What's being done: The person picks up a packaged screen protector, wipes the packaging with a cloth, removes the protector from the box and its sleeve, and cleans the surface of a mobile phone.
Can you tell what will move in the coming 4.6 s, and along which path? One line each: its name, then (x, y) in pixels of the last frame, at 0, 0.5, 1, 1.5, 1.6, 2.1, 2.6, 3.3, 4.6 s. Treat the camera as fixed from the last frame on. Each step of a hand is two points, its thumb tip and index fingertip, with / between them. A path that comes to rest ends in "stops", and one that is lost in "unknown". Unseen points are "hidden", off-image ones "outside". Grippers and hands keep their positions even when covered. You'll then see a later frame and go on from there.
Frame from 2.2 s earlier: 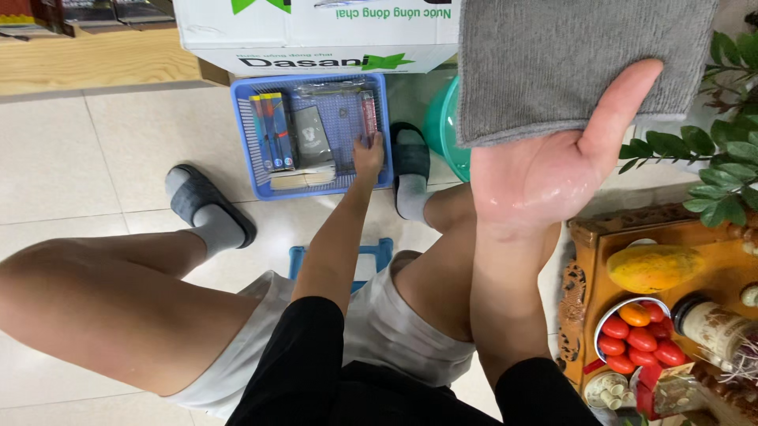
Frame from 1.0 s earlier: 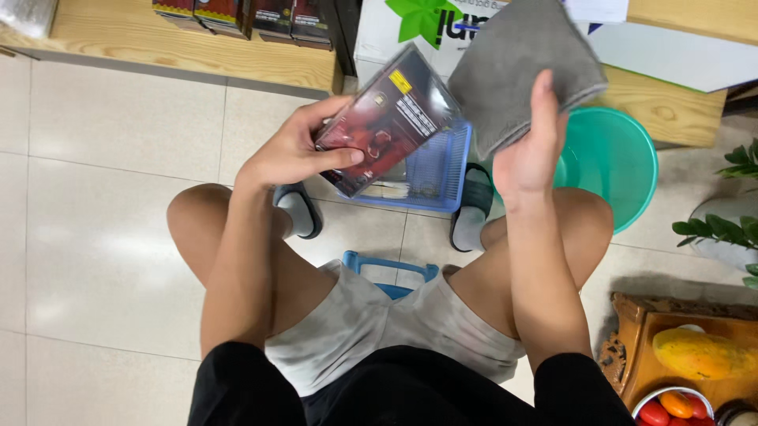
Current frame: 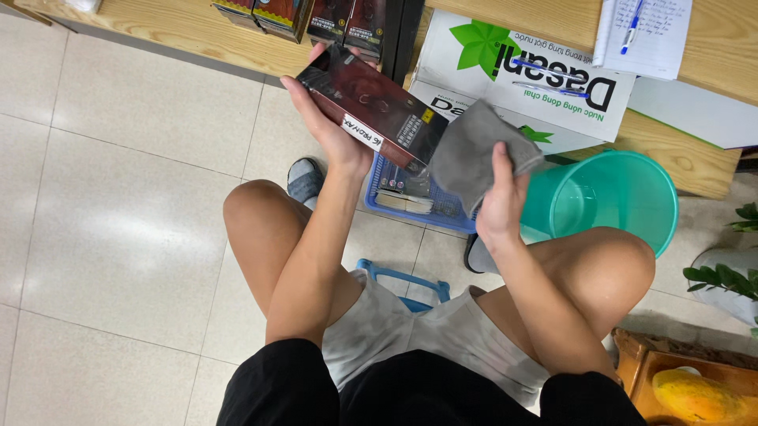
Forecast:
grey cloth: (476, 154) (420, 190) (464, 130) (551, 116) (525, 125) (478, 141) (509, 121) (512, 139) (474, 128)
dark red screen protector box: (373, 109) (393, 125) (441, 191) (438, 156) (419, 134) (420, 110) (452, 164) (425, 128) (442, 178)
left hand: (284, 83)/(324, 49) (338, 68)/(377, 56) (444, 117)/(475, 118) (398, 82)/(449, 81) (360, 71)/(410, 61) (381, 74)/(370, 49) (473, 134)/(454, 91) (406, 85)/(397, 50) (450, 123)/(474, 112)
right hand: (502, 149)/(508, 136) (406, 212)/(400, 170) (453, 154)/(466, 100) (606, 117)/(571, 89) (579, 123)/(535, 97) (446, 158)/(458, 137) (487, 138)/(476, 124) (564, 142)/(527, 110) (461, 166)/(476, 109)

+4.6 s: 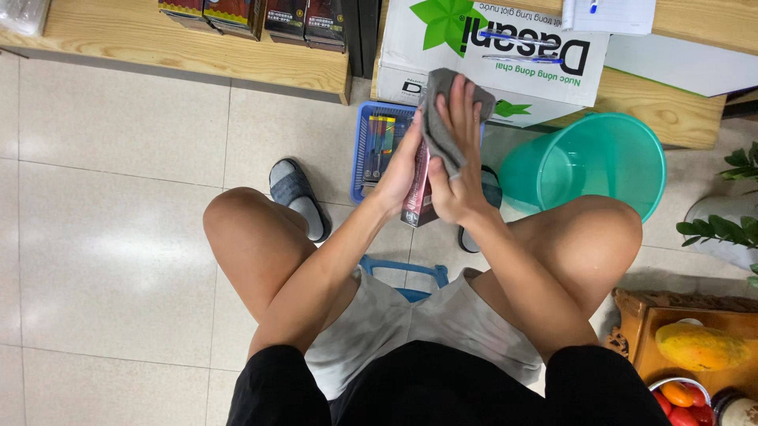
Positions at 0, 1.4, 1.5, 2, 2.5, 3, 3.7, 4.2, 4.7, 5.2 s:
grey cloth: (443, 118) (431, 142) (445, 128) (507, 88) (436, 132) (474, 121) (401, 165) (385, 191) (614, 157) (635, 198)
dark red screen protector box: (419, 172) (385, 117) (402, 127) (447, 180) (410, 151) (430, 118) (359, 87) (327, 78) (338, 85) (346, 99)
left hand: (419, 114)/(444, 98) (381, 75)/(349, 55) (414, 91)/(383, 64) (475, 154)/(464, 107) (421, 116)/(420, 118) (435, 124)/(426, 103) (328, 80)/(323, 78) (281, 71)/(292, 69) (284, 70)/(299, 60) (300, 78)/(314, 85)
right hand: (434, 160)/(443, 98) (414, 157)/(419, 110) (426, 148)/(435, 101) (530, 94)/(522, 78) (411, 176)/(408, 126) (465, 109)/(460, 81) (414, 148)/(393, 139) (393, 172)/(398, 192) (630, 140)/(656, 119) (650, 175)/(691, 164)

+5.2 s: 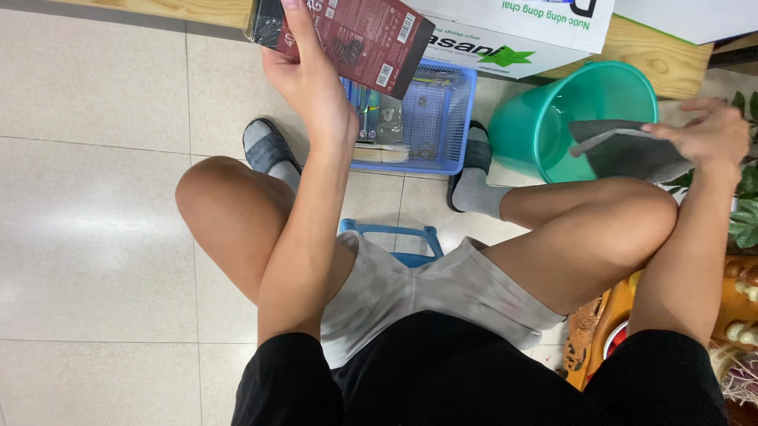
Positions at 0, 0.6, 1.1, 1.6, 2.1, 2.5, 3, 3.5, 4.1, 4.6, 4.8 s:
grey cloth: (625, 148) (559, 121) stops
dark red screen protector box: (343, 35) (357, 29) (428, 38) (438, 59) (436, 44) (435, 44) (427, 38) (414, 24) (401, 14) (410, 13) (417, 12)
left hand: (287, 7)/(304, 18) (339, 1)/(329, 2) (477, 85)/(469, 13) (454, 110)/(457, 8) (454, 70)/outside (448, 61)/(432, 11) (442, 67)/(429, 20) (438, 64)/(453, 37) (424, 60)/(442, 38) (435, 70)/(447, 56) (439, 96)/(445, 64)
right hand: (643, 124)/(682, 111) (623, 59)/(610, 55) (485, 20)/(468, 36) (461, 45)/(448, 8) (436, 73)/(463, 28) (438, 67)/(464, 57) (439, 73)/(462, 54) (450, 85)/(481, 62) (442, 75)/(467, 58) (450, 85)/(479, 71) (446, 83)/(480, 74)

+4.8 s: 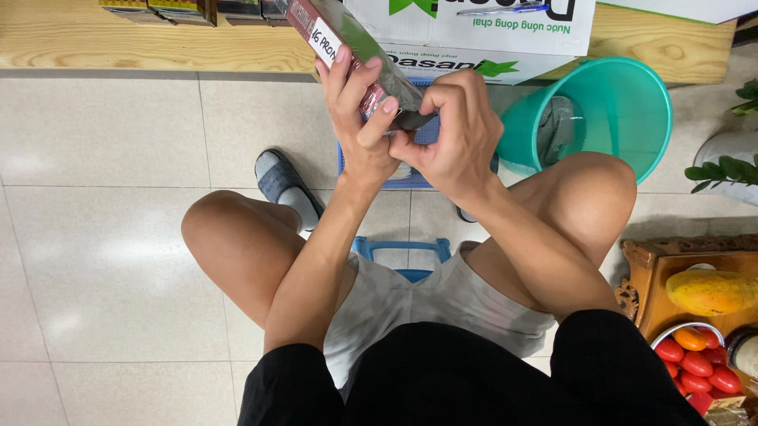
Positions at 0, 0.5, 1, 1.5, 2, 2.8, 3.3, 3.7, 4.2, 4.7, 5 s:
dark red screen protector box: (359, 59) (359, 61) (332, 62) (331, 64) (337, 62) (375, 86) (383, 85) (379, 84) (374, 65) (370, 64) (361, 80)
white protective sleeve: hidden hidden hidden hidden hidden hidden hidden hidden hidden (465, 78) (596, 52)
left hand: (392, 132)/(392, 103) (380, 107)/(387, 99) (361, 91)/(369, 79) (383, 99)/(400, 88) (386, 92)/(401, 84) (382, 81)/(346, 46) (410, 108)/(399, 82) (417, 114)/(364, 51) (409, 93)/(399, 59) (402, 81)/(363, 35) (409, 107)/(335, 57)
right hand: (401, 118)/(430, 107) (400, 116)/(428, 109) (380, 112)/(408, 86) (401, 107)/(419, 91) (406, 110)/(420, 107) (390, 115)/(396, 103) (389, 123)/(423, 109) (416, 119)/(425, 125) (419, 88)/(415, 86) (547, 100)/(551, 97) (711, 27)/(696, 7)

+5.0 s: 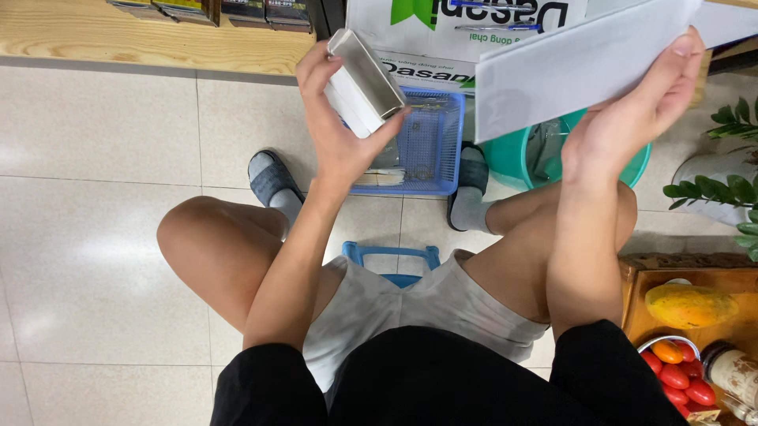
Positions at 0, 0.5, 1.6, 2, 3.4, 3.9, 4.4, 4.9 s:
dark red screen protector box: (364, 83) (423, 149) (401, 124) (393, 146) stops
white protective sleeve: (583, 69) (534, 95) (514, 94) (453, 128) (409, 48) (338, 79) (342, 82) (390, 120)
white protective sleeve: hidden (501, 59) (486, 57) (429, 151) (356, 27) (366, 26) stops
black glass screen protector: hidden hidden hidden hidden hidden hidden (337, 63) (400, 101)
left hand: (408, 111)/(340, 60) (429, 136)/(397, 129) (402, 132)/(372, 114) (417, 145)/(431, 118) (357, 80)/(334, 67) (315, 56)/(332, 62) (329, 65)/(342, 61) (391, 111)/(397, 113)
right hand: (685, 50)/(672, 33) (646, 36)/(620, 41) (631, 30)/(611, 46) (487, 40)/(482, 70) (404, 82)/(401, 82) (367, 153)/(363, 165) (372, 166)/(379, 178) (426, 73)/(429, 66)

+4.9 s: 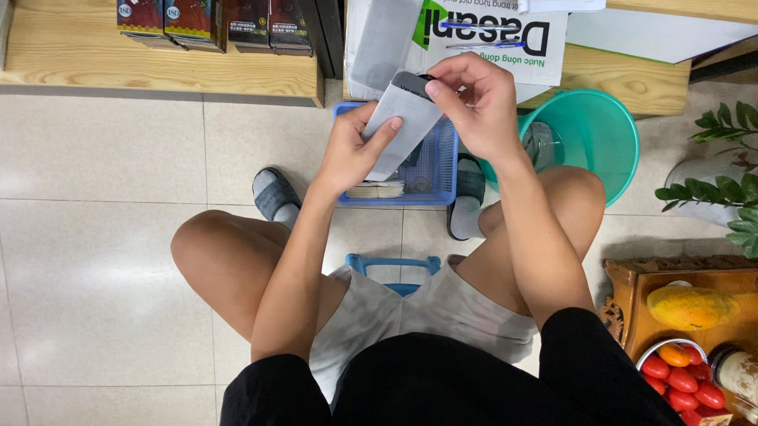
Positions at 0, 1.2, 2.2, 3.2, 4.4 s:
white protective sleeve: (397, 128) (379, 111) (392, 119) (363, 114) (370, 86)
black glass screen protector: (405, 109) (413, 91) (447, 83) (464, 72) (435, 79)
left hand: (398, 119)/(402, 121) (398, 131)/(379, 78) (410, 138)/(388, 92) (353, 89)/(323, 67) (351, 76)/(350, 56)
right hand: (429, 82)/(432, 76) (460, 71)/(464, 69) (515, 71)/(522, 34) (514, 59)/(449, 44) (474, 67)/(404, 77)

